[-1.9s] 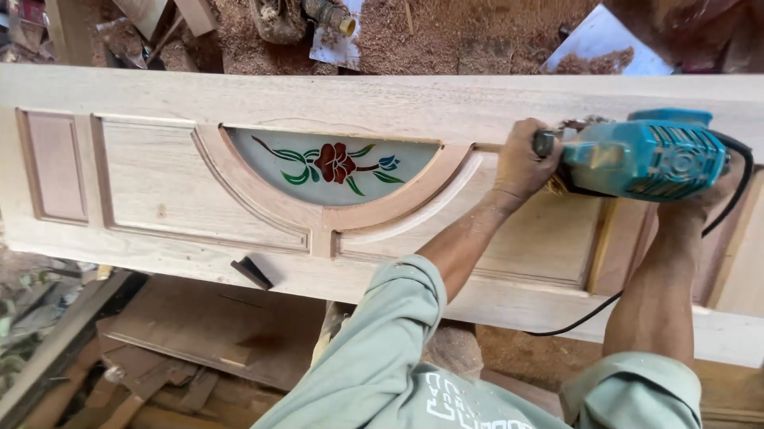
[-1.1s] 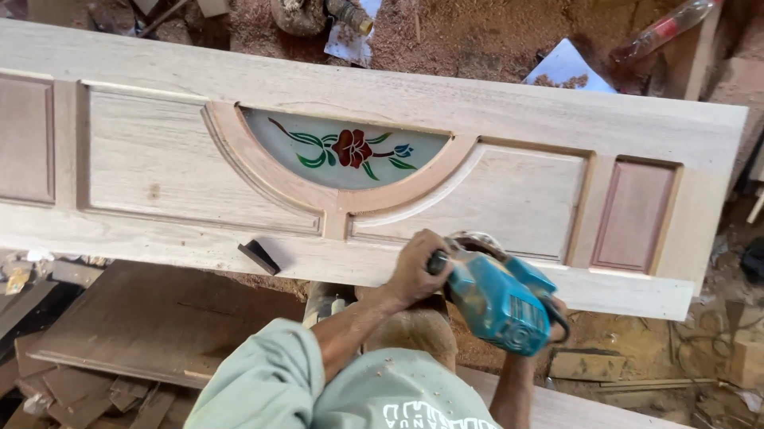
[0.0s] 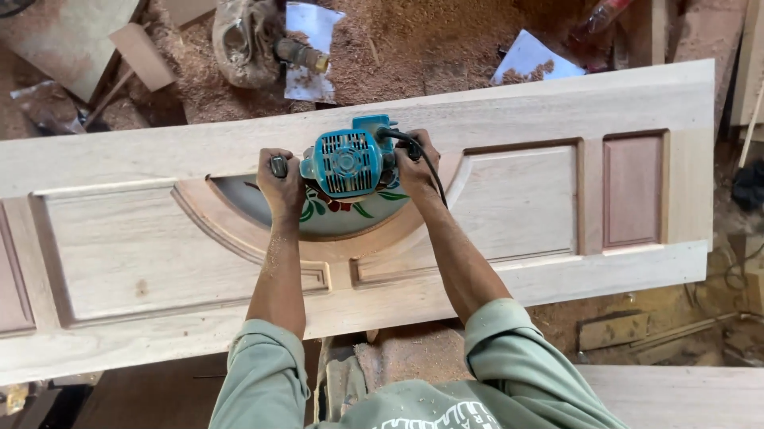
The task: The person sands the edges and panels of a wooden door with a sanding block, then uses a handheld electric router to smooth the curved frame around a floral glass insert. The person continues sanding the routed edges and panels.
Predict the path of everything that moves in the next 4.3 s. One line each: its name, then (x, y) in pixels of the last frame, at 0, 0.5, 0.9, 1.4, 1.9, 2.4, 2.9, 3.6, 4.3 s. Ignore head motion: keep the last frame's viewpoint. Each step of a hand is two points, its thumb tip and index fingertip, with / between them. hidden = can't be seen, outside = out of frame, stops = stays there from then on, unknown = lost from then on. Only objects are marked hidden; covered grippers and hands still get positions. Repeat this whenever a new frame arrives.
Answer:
teal electric router: (347, 161) (380, 158) (413, 153) (435, 152) (456, 150) (454, 154) (429, 192) (356, 236) (406, 336)
left hand: (292, 160)/(289, 156) (322, 159)/(319, 158) (354, 152)/(351, 150) (377, 151)/(374, 149) (396, 146)/(392, 144) (396, 148)/(393, 145) (369, 184)/(366, 182) (303, 218)/(298, 215) (343, 297)/(334, 303)
right hand: (403, 148)/(403, 140) (427, 142)/(428, 134) (458, 140)/(459, 132) (480, 138)/(481, 130) (496, 137)/(499, 131) (498, 147)/(501, 140) (471, 183)/(474, 178) (401, 232)/(405, 230) (452, 346)/(468, 327)

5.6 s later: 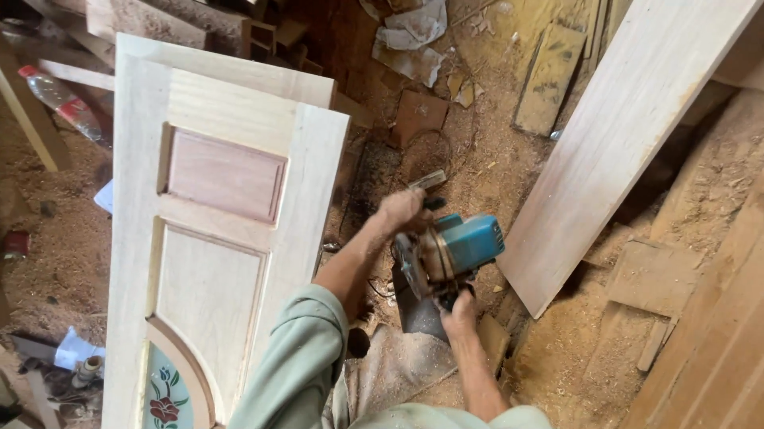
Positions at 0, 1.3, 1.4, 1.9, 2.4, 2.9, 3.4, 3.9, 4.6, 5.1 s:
teal electric router: (454, 250) (431, 119) (429, 124) (411, 152) (388, 188) (356, 238) (356, 238) (356, 238) hidden hidden
dark sanding block: outside outside outside outside outside outside outside (231, 426) (154, 342) (202, 371)
left hand: (429, 218)/(418, 205) (356, 151)/(314, 116) (360, 153)/(319, 121) (376, 162)/(335, 132) unknown
right hand: (458, 282)/(457, 282) (435, 144)/(431, 148) (430, 146)/(427, 149) (434, 181)/(432, 182) (444, 202)/(445, 208) (308, 368)/(305, 356) outside outside (165, 342)/(159, 338) (206, 372)/(207, 370)

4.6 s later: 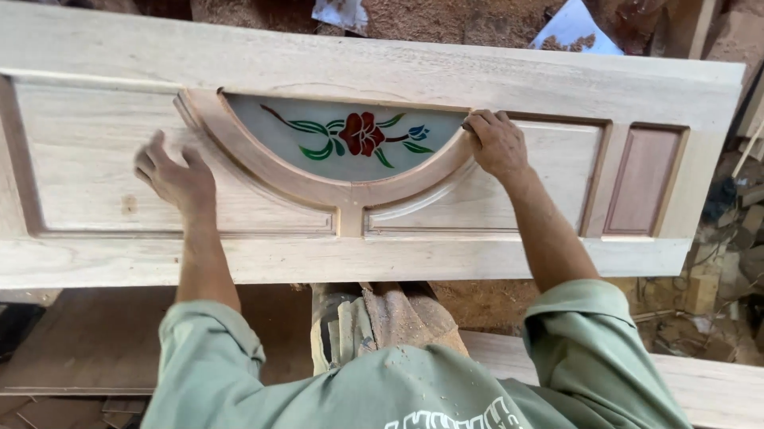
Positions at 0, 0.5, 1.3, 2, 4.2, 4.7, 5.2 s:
dark sanding block: (470, 124) (415, 173) (261, 153) (223, 123) (465, 102) (462, 150) (568, 112)
left hand: (189, 152)/(165, 137) (183, 134)/(137, 123) (186, 136)/(137, 119) (66, 72)/(13, 43) unknown
right hand: (467, 134)/(467, 123) (416, 178)/(413, 176) (247, 152)/(254, 149) (209, 116)/(207, 110) (443, 94)/(448, 99) (465, 142)/(470, 145) (577, 111)/(568, 116)

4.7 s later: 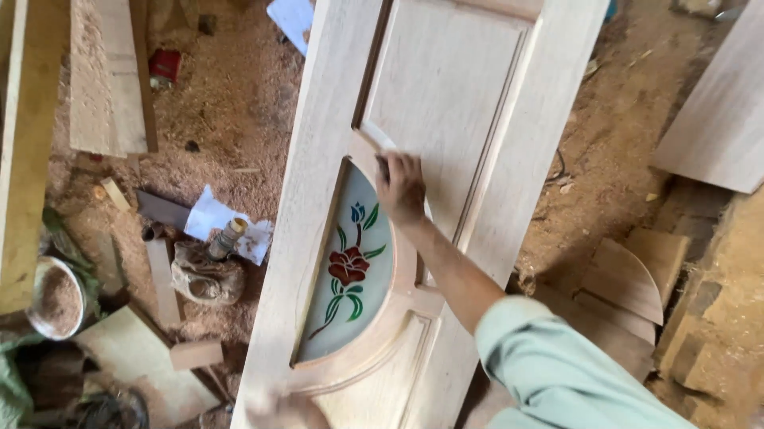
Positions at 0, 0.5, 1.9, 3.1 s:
dark sanding block: (383, 166) (372, 17) (496, 131) outside
left hand: (279, 366)/(250, 372) (282, 216)/(267, 226) (283, 198)/(268, 214) (273, 165)/(262, 154)
right hand: (372, 166)/(378, 159) (370, 15)/(376, 24) (502, 140)/(495, 137) outside

